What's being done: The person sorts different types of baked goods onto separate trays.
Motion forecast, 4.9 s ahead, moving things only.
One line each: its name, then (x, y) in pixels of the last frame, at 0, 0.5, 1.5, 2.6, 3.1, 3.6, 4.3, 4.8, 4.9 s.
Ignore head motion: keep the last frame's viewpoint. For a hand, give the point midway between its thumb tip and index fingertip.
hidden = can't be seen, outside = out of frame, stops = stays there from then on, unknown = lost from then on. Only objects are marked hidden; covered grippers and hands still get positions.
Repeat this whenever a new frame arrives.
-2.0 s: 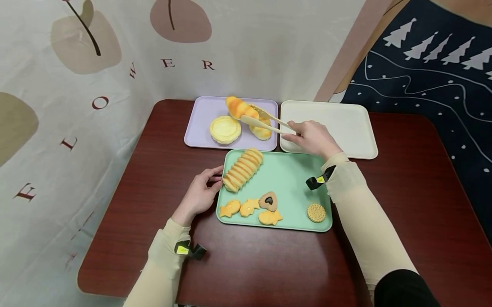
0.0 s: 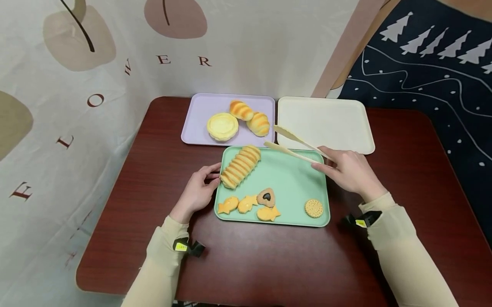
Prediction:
cream serving tongs: (301, 149) (310, 167) (307, 172) (287, 164) (298, 171) (308, 170) (303, 161) (292, 159) (291, 159)
long ridged bread loaf: (241, 167) (241, 167) (241, 167) (241, 167) (244, 171) (253, 171) stops
right hand: (307, 157) (320, 177) (316, 181) (296, 169) (309, 178) (316, 178) (310, 165) (301, 164) (301, 166)

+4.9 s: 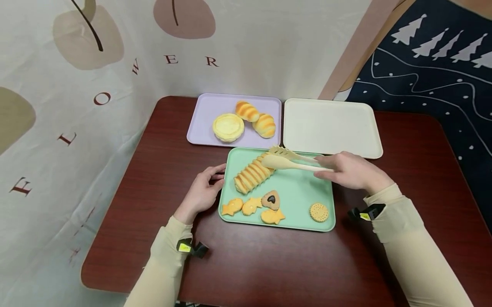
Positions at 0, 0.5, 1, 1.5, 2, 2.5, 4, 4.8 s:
cream serving tongs: (298, 162) (299, 165) (302, 164) (307, 158) (306, 149) (298, 135) (254, 104) (248, 103)
long ridged bread loaf: (256, 172) (256, 174) (258, 174) (260, 167) (257, 155) (249, 141) (214, 107) (215, 106)
right hand: (307, 168) (309, 174) (313, 174) (317, 167) (316, 160) (308, 145) (261, 123) (257, 121)

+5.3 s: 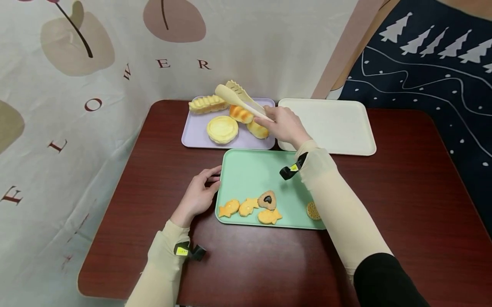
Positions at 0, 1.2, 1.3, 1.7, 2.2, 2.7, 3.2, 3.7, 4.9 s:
cream serving tongs: (244, 101) (302, 158) (304, 168) (311, 193) (334, 209) (347, 219) (350, 223) (351, 221) (351, 196)
round cracker: (312, 211) (312, 211) (312, 211) (312, 211) (312, 211) (312, 211) (316, 210) (316, 208) (317, 185)
right hand: (252, 118) (312, 165) (314, 175) (324, 201) (347, 220) (359, 230) (364, 235) (366, 234) (367, 210)

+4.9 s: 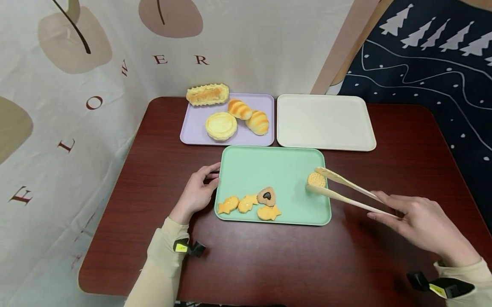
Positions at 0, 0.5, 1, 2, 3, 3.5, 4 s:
cream serving tongs: (351, 192) (348, 183) (348, 173) (346, 156) (337, 145) (338, 144) (343, 153)
round cracker: (317, 181) (315, 172) (315, 162) (314, 146) (310, 135) stops
right hand: (367, 206) (364, 195) (363, 185) (358, 168) (347, 153) (348, 152) (353, 163)

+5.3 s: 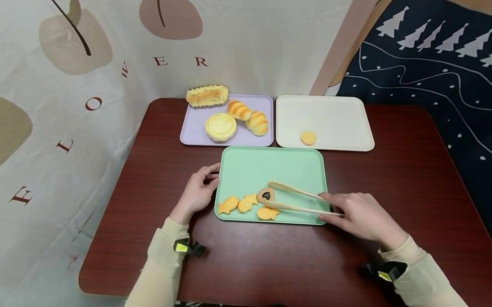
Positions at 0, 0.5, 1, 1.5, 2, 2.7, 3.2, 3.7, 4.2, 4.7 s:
cream serving tongs: (301, 201) (298, 200) (304, 195) (312, 185) (318, 177) (333, 158) (344, 148) (351, 146) (353, 148) (357, 149)
heart cookie with chocolate center: (266, 195) (265, 193) (270, 186) (278, 177) (285, 166) (303, 145) (315, 132) (325, 129) (328, 131) (327, 139)
right hand: (313, 208) (310, 208) (318, 206) (325, 196) (333, 188) (348, 172) (358, 162) (365, 158) (367, 160) (370, 161)

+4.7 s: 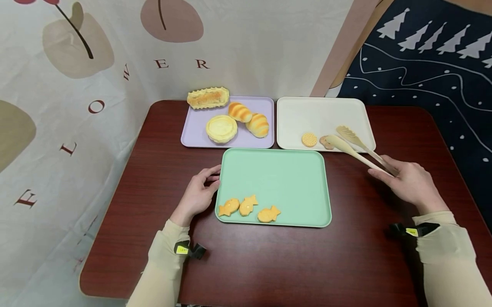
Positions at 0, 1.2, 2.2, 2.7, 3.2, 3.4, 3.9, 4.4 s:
cream serving tongs: (357, 151) (334, 177) (312, 215) (307, 214) (307, 214) (308, 211) (313, 205) (312, 206)
fish-shaped cookie: (268, 215) (268, 215) (268, 215) (267, 210) (267, 209) (268, 206) (273, 200) (274, 201)
right hand: (371, 162) (348, 189) (322, 221) (318, 220) (318, 219) (320, 217) stops

